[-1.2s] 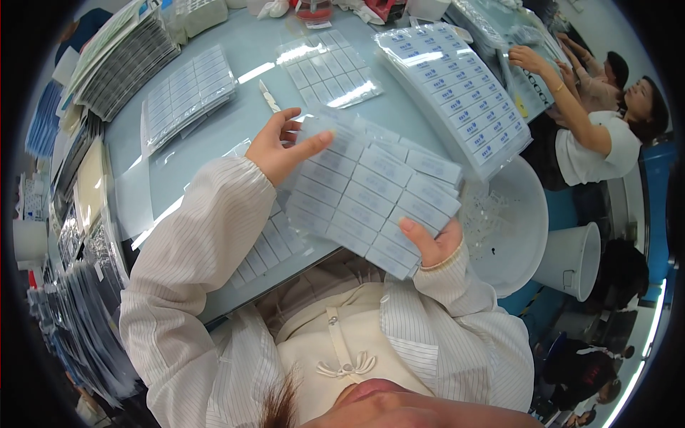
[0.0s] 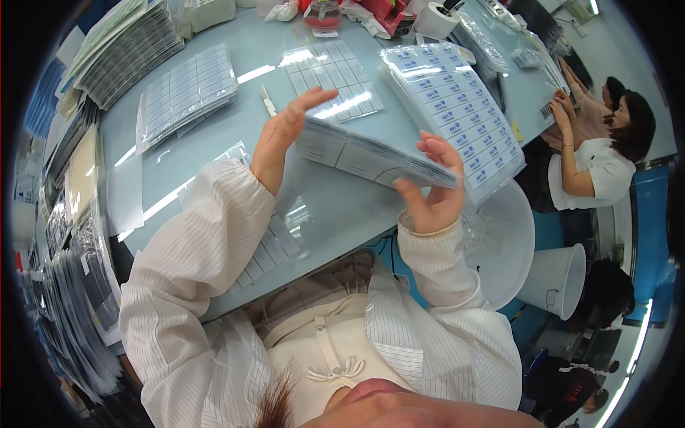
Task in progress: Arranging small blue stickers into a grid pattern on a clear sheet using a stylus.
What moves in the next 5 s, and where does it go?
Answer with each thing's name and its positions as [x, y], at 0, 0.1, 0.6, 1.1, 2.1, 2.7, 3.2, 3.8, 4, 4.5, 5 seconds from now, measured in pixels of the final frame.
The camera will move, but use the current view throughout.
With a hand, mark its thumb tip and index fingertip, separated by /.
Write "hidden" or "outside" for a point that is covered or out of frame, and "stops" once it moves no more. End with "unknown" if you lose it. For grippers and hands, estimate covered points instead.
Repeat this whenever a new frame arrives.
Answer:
stack of blue sticker sheets: [375, 156] [373, 150] [388, 144] [433, 161] [466, 123] stops
clear plastic sheet: [125, 193] [125, 193] [125, 193] [125, 193] [125, 193] [129, 193] [145, 212] [135, 205] stops
translucent film sheet: [82, 173] [82, 173] [82, 173] [82, 173] [82, 173] [82, 173] [82, 173] [82, 173] [84, 170] [72, 169] [205, 187]
left hand: [317, 117]/[327, 89] [334, 92]/[338, 91] [338, 110]/[337, 81] [401, 146]/[386, 116] [119, 209]/[120, 198] [121, 215]/[113, 197] [173, 241]/[159, 217] [102, 203]/[89, 182] [100, 195]/[93, 178] [74, 190]/[68, 189] [150, 267]/[149, 229]
right hand: [398, 176]/[440, 137] [398, 172]/[435, 134] [400, 172]/[422, 151] [472, 192]/[464, 182] [472, 170]/[470, 184] [272, 166]/[293, 163] [280, 166]/[299, 164] [280, 165]/[300, 165] [282, 159]/[302, 160] [277, 168]/[293, 164] [248, 174]/[231, 159]

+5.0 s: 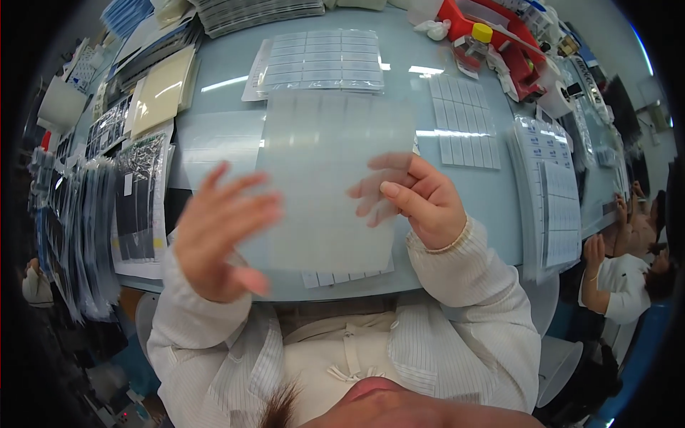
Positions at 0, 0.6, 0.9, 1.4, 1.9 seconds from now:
translucent film sheet: [335, 182] [321, 206] [342, 158] [347, 164] [290, 254]
left hand: [252, 253]/[258, 205] [283, 200]/[291, 177] [308, 232]/[289, 155] [242, 230]/[270, 150] [270, 200]/[281, 150]
right hand: [384, 187]/[364, 162] [377, 199]/[358, 177] [392, 164]/[383, 142] [409, 154]/[406, 133] [338, 242]/[329, 222]

